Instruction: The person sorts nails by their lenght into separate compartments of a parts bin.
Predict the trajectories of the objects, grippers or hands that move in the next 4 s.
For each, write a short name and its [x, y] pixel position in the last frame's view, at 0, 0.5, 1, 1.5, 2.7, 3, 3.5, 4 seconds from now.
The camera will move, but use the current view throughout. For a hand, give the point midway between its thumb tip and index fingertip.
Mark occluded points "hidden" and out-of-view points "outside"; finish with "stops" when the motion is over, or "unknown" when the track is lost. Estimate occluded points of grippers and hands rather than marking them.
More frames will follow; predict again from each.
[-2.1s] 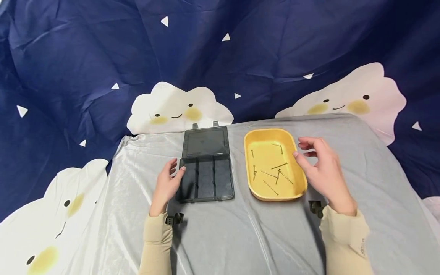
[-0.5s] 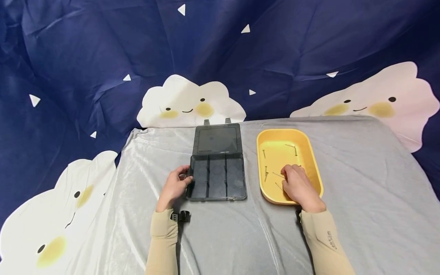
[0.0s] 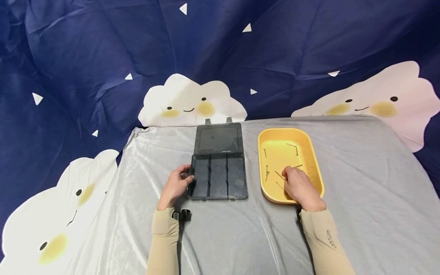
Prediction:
long dark nail: [280, 176] [280, 177] [280, 173] [281, 170] [253, 159] [236, 156] [223, 156] [217, 159]
right hand: [291, 178] [289, 183] [288, 179] [289, 176] [261, 164] [244, 161] [230, 160] [226, 163]

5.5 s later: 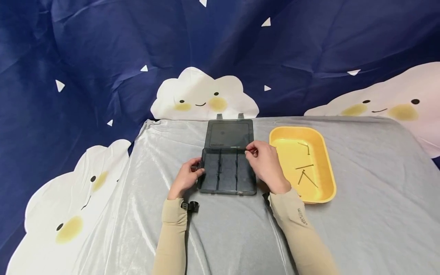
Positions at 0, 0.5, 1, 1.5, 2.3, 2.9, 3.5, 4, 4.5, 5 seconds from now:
long dark nail: [292, 186] [292, 186] [292, 186] [292, 186] [292, 186] [292, 186] [291, 183] [289, 180] [291, 175] [294, 170]
right hand: [251, 150] [279, 148] [299, 156] [299, 171] [301, 184] [302, 187] [300, 189] [300, 186] [300, 184] [302, 176]

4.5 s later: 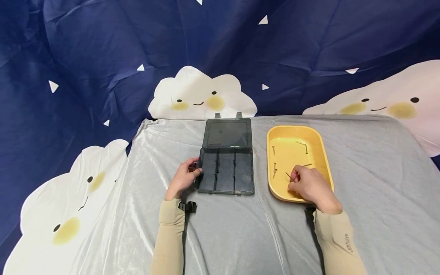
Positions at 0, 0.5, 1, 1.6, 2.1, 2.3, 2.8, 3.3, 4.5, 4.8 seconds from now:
long dark nail: [289, 176] [291, 170] [292, 166] [288, 162] [284, 162] [281, 161] [267, 158] [252, 157] hidden hidden
right hand: [298, 184] [300, 176] [301, 172] [298, 165] [294, 165] [290, 165] [275, 162] [258, 160] [235, 166] [235, 166]

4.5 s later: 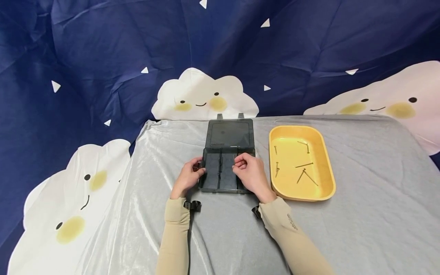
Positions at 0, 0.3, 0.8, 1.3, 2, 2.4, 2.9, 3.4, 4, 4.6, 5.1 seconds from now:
long dark nail: [311, 178] [311, 178] [311, 178] [311, 178] [311, 178] [311, 178] hidden hidden hidden [302, 177] [301, 175]
right hand: [239, 165] [239, 165] [242, 159] [265, 150] [315, 145] [317, 152] [312, 167] [311, 173] [313, 174] [310, 180] [308, 180]

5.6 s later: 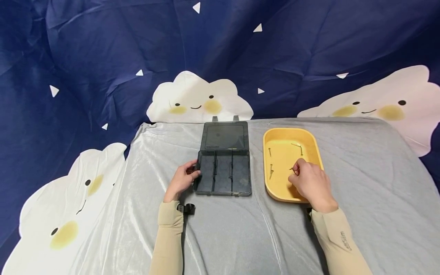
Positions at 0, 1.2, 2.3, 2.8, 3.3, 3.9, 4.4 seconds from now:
long dark nail: [293, 170] [289, 159] [267, 155] [250, 158] [238, 162] [228, 165] [227, 171]
right hand: [302, 175] [295, 164] [270, 158] [252, 163] [241, 166] [232, 169] [230, 173]

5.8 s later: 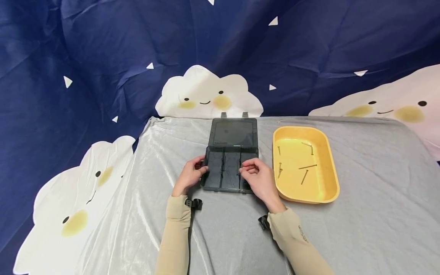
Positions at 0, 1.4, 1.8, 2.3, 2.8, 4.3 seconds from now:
right hand: [247, 167] [288, 164] [306, 167] [308, 174] [309, 177] [309, 185]

